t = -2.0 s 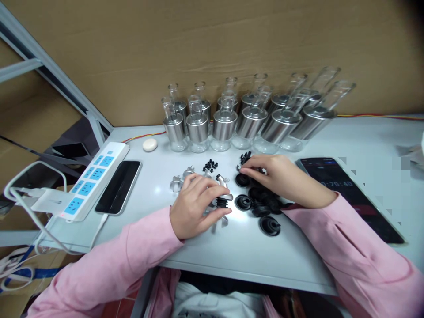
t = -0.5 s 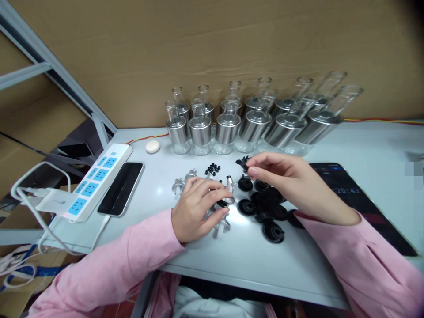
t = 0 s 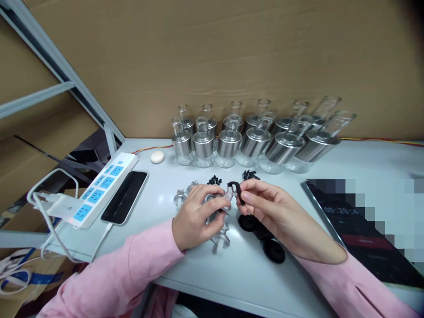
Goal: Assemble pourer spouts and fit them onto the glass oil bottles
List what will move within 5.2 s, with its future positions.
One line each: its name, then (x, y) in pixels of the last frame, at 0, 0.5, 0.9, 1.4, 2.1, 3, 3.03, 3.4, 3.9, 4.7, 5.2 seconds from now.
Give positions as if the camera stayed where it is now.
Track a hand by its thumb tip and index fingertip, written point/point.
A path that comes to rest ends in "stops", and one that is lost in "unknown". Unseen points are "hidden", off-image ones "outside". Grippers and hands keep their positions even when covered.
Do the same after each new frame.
silver pourer spout with black stopper: (226, 199) (227, 196) (225, 199) (223, 205) (222, 215) (223, 215) (223, 215) (234, 196) (235, 192) (256, 178) (265, 178)
black flip lever cap: (236, 190) (238, 189) (235, 190) (232, 194) (231, 202) (230, 200) (230, 200) (248, 181) (247, 178) (269, 163) (276, 163)
glass oil bottle with steel sleeve: (183, 147) (183, 147) (183, 147) (183, 147) (183, 147) (183, 147) (183, 147) (183, 147) (183, 147) (207, 184) (246, 242)
left hand: (221, 209)/(229, 207) (225, 202)/(237, 182) (221, 205)/(236, 179) (221, 215)/(233, 189) (222, 228)/(236, 195) (224, 224)/(234, 194) (224, 223)/(234, 193) (227, 210)/(227, 182) (184, 156)/(167, 139) (218, 194)/(206, 173) (252, 276)/(248, 230)
right hand: (239, 194)/(238, 193) (242, 191)/(240, 191) (237, 193)/(237, 193) (236, 198)/(227, 197) (235, 214)/(220, 211) (234, 209)/(220, 210) (234, 209)/(220, 209) (248, 188)/(234, 185) (248, 186)/(235, 183) (268, 168)/(255, 170) (280, 164)/(265, 170)

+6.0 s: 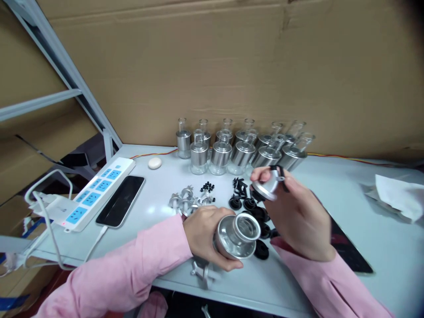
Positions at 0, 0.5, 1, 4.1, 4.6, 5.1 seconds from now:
silver pourer spout with black stopper: (266, 187) (258, 218) (256, 224) (176, 130) stops
black flip lever cap: (280, 173) (271, 196) (269, 205) (176, 120) stops
glass oil bottle with steel sleeve: (235, 237) (234, 238) (235, 239) (179, 156) stops
pile of silver spout bodies: (189, 202) (189, 202) (189, 202) (189, 202) (194, 215) (190, 225)
left hand: (243, 270)/(237, 223) (242, 269)/(238, 222) (242, 270)/(239, 222) (187, 180)/(173, 158) (182, 211)/(189, 190) (187, 278)/(198, 205)
right hand: (286, 176)/(268, 183) (277, 201)/(246, 207) (275, 214)/(247, 225) unknown

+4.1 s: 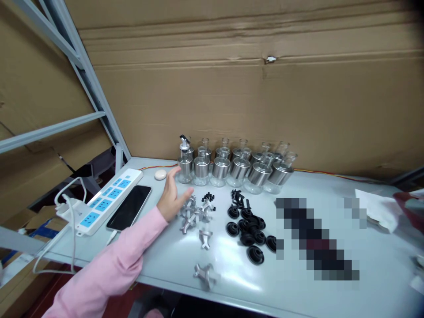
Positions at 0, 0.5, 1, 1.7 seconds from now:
pile of silver spout bodies: (197, 217) (196, 222) (193, 230) (191, 229)
left hand: (192, 188)/(180, 169) (187, 215)/(193, 198) (191, 278)/(201, 211) (195, 271)/(197, 208)

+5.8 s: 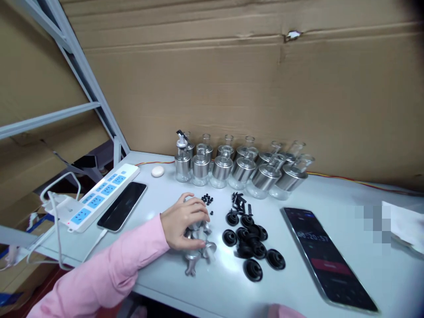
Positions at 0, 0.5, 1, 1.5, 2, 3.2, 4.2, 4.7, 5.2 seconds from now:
silver spout body: hidden (194, 236) (201, 218) (205, 216) (210, 217) (209, 217) (213, 219) stops
left hand: (205, 244)/(211, 227) (202, 243)/(209, 231) (209, 224)/(201, 211) (207, 221)/(204, 213) (214, 233)/(211, 212) (207, 225)/(209, 215) (209, 227)/(212, 217) stops

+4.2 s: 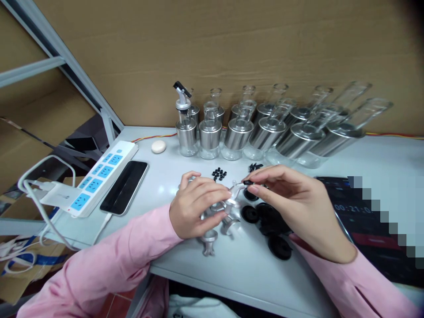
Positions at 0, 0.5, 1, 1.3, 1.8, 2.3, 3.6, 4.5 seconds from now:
silver spout body: (232, 199) (233, 199) (236, 198) (236, 198) (237, 195) (253, 186) (262, 202) (250, 192)
left hand: (226, 209)/(230, 197) (226, 208)/(231, 197) (226, 209)/(232, 197) (227, 210)/(233, 198) (227, 209)/(233, 195) (236, 229)/(234, 200) (230, 220)/(233, 220) (230, 218)/(234, 214)
right hand: (247, 186)/(250, 183) (249, 188)/(250, 187) (254, 184)/(240, 167) (254, 185)/(241, 166) (249, 185)/(234, 173) (267, 181)/(257, 172) (258, 204)/(269, 205) (251, 201)/(253, 206)

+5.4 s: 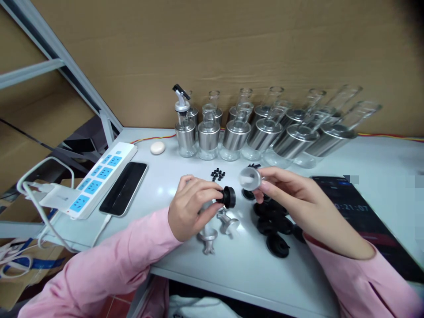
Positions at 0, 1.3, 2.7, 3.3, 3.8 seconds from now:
silver spout body: (250, 178) (244, 200) (233, 190) (233, 198) (227, 194)
left hand: (222, 201)/(221, 197) (225, 208)/(225, 202) (224, 202)/(227, 190) (231, 218)/(232, 194) (222, 212)/(227, 193)
right hand: (256, 184)/(249, 183) (247, 201)/(244, 200) (241, 191)/(236, 181) (232, 206)/(225, 193) (232, 211)/(223, 195)

